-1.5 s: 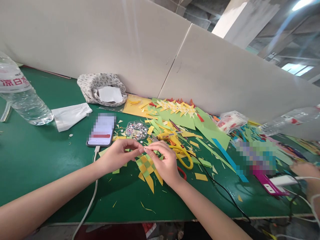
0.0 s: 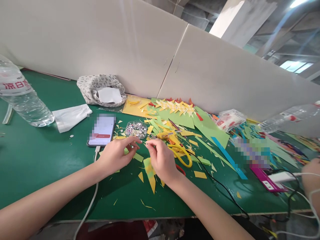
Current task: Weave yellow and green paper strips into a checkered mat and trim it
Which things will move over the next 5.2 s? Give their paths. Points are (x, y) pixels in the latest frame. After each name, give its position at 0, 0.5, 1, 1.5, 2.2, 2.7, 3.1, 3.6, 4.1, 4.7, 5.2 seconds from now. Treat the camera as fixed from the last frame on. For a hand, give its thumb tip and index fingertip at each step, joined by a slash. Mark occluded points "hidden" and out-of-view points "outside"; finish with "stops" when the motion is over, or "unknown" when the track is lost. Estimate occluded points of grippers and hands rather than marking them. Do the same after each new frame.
woven yellow-green paper mat: (150, 168) (154, 162) (147, 151) (144, 159) (143, 160) (148, 151) (147, 149) (151, 144) (152, 150) (149, 166) (146, 168)
small googly eye: (146, 143) (152, 138) (149, 141) (141, 147) (141, 148) (140, 147) (138, 143) hidden hidden (137, 169) (137, 175)
left hand: (134, 149)/(140, 143) (146, 155)/(148, 153) (144, 148)/(143, 152) (145, 151)/(145, 153) (144, 152)/(148, 153) (144, 150)/(142, 153) (141, 144)/(141, 148) (143, 145)/(140, 141) (144, 154)/(142, 152) (146, 159)/(141, 158) (145, 157)/(142, 157)
right hand: (149, 146)/(147, 144) (154, 140)/(153, 138) (152, 144)/(148, 142) (147, 147)/(143, 148) (148, 149)/(141, 149) (144, 153)/(144, 138) (154, 142)/(157, 129) (156, 140)/(162, 127) (153, 143)/(157, 129) (147, 147)/(150, 134) (148, 149)/(148, 136)

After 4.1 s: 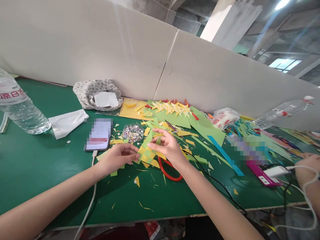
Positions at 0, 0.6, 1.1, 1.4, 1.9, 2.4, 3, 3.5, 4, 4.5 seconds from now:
woven yellow-green paper mat: (147, 151) (144, 167) (142, 169) (142, 170) (139, 167) (139, 176) (141, 168) (143, 162) (147, 144) (160, 110)
small googly eye: hidden (134, 171) (134, 177) (134, 177) (132, 173) (129, 181) (131, 168) hidden hidden hidden
left hand: (141, 156)/(139, 153) (142, 161)/(138, 160) (141, 159)/(138, 159) (141, 154)/(139, 159) (139, 151)/(138, 155) (143, 157)/(141, 161) (142, 156)/(140, 157) (141, 156)/(140, 158) (138, 142)/(138, 140) (141, 153)/(143, 154)
right hand: (149, 145)/(153, 131) (143, 149)/(146, 136) (144, 151)/(144, 137) (142, 153)/(143, 140) (144, 153)/(147, 137) (142, 152)/(144, 139) (145, 149)/(149, 137) (146, 155)/(147, 143) (155, 144)/(155, 137) (157, 109)/(160, 108)

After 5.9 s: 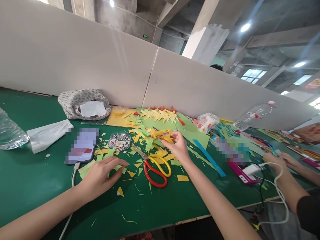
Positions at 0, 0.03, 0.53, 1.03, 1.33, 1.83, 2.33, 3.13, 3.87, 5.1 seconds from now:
yellow hot glue gun: (162, 135) (160, 135) (153, 138) (171, 136) (171, 140) stops
green paper strip: hidden hidden hidden hidden hidden (147, 136) (145, 132) (120, 169) (119, 160) (116, 173)
green paper strip: hidden hidden hidden hidden hidden hidden hidden hidden (136, 139) (128, 140)
left hand: (121, 167)/(128, 166) (121, 167)/(127, 165) (132, 154)/(126, 143) (123, 161)/(122, 156) (120, 162)/(119, 158) (125, 163)/(125, 168) (125, 160)/(126, 164) (118, 154)/(122, 150) (121, 149)/(126, 152) (125, 157)/(125, 169)
right hand: (163, 140)/(171, 137) (161, 141)/(170, 137) (154, 145)/(163, 140) (172, 137)/(181, 137) (168, 138)/(174, 139) (147, 141)/(154, 142) (149, 135)/(153, 136) (127, 161)/(131, 160) (146, 141)/(145, 142) (153, 133)/(153, 128)

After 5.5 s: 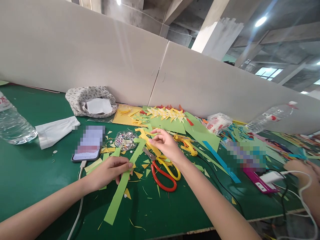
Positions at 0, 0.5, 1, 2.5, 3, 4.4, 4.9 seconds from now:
green paper strip: (125, 179) (126, 176) (128, 171) (128, 159) (122, 156) (127, 141) (125, 140)
yellow paper strip: (150, 143) (150, 141) (139, 158) (134, 149) (133, 154) (139, 156) (136, 153)
left hand: (135, 163)/(131, 177) (134, 163)/(131, 176) (132, 158)/(132, 160) (126, 157)/(127, 150) (129, 157)/(128, 153) (127, 152)/(125, 153) (126, 150)/(124, 151)
right hand: (150, 139)/(151, 134) (150, 138)/(152, 134) (140, 153)/(141, 147) (140, 148)/(138, 151) (138, 154)/(138, 155) unknown

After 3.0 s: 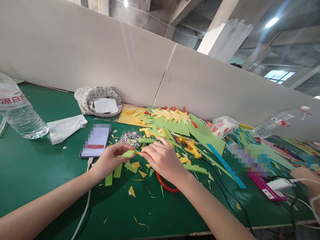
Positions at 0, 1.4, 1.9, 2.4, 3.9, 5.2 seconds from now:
green paper strip: (128, 155) (133, 141) (131, 139) (125, 135) (135, 146) (136, 147)
yellow paper strip: (138, 153) (144, 155) (141, 152) (142, 144) (146, 160) (145, 163)
green paper strip: hidden hidden hidden (156, 133) (153, 189) (153, 189)
left hand: (134, 156)/(133, 153) (133, 151)/(130, 152) (132, 149)/(129, 150) (132, 147)/(126, 144) (135, 156)/(132, 150) (135, 158)/(134, 149)

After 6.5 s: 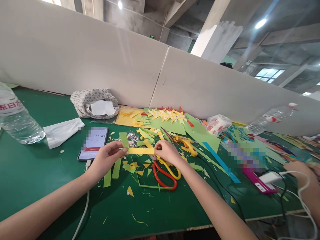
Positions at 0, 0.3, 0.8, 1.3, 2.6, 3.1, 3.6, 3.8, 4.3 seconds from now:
green paper strip: (125, 141) (130, 140) (134, 142) (135, 144) (135, 148) (134, 153) (138, 143) (138, 146) (139, 142)
yellow paper strip: (141, 151) (141, 156) (141, 161) (142, 161) (140, 170) (140, 174) (140, 164) (141, 167) (140, 163)
yellow paper strip: hidden (160, 137) (157, 140) (152, 144) (150, 142) (144, 150) (144, 157) (143, 159) (137, 154)
left hand: (128, 148)/(125, 148) (129, 150)/(127, 141) (131, 154)/(130, 146) (131, 155)/(130, 149) (131, 154)/(131, 156) (133, 157)/(131, 158) (133, 156)/(131, 150) stops
right hand: (152, 148)/(157, 149) (158, 137)/(161, 140) (157, 137)/(161, 140) (150, 140)/(154, 141) (150, 142)/(154, 143) (144, 151)/(150, 150) (143, 158)/(148, 158) (142, 160)/(147, 157) (135, 154)/(143, 150)

